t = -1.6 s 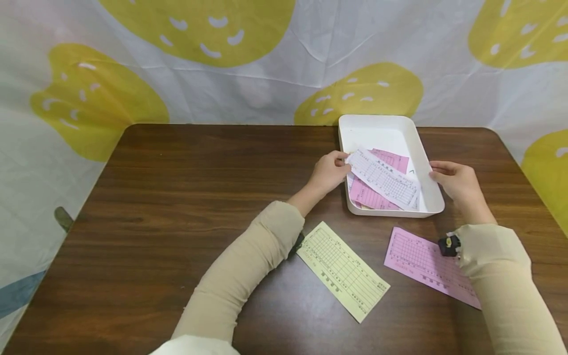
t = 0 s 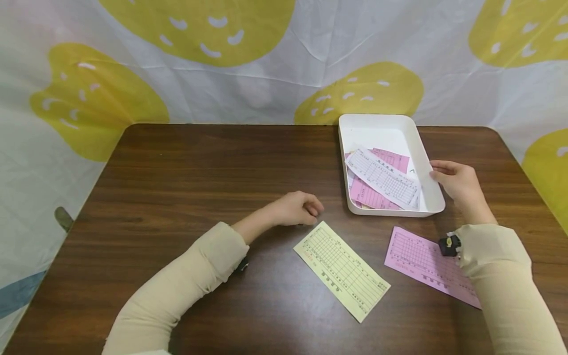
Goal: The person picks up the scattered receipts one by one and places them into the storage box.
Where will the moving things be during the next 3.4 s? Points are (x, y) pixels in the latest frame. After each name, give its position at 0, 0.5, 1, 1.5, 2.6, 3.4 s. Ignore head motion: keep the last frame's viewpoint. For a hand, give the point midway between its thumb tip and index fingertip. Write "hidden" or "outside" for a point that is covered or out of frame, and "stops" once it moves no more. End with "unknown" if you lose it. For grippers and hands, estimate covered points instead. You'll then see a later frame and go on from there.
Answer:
yellow receipt: (342, 270) (342, 270) (342, 270) (343, 270) (341, 259) (349, 211)
left hand: (320, 215) (323, 222) (324, 225) (323, 227) (319, 219) (317, 183)

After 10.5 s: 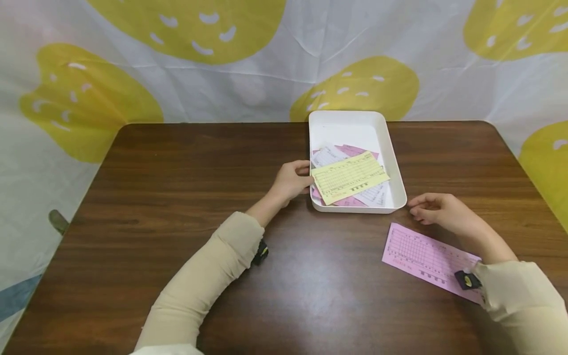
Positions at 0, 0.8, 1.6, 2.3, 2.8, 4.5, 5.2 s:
pink receipt: (433, 262) (443, 262) (442, 252) (440, 230) (440, 228) (441, 196) (451, 162)

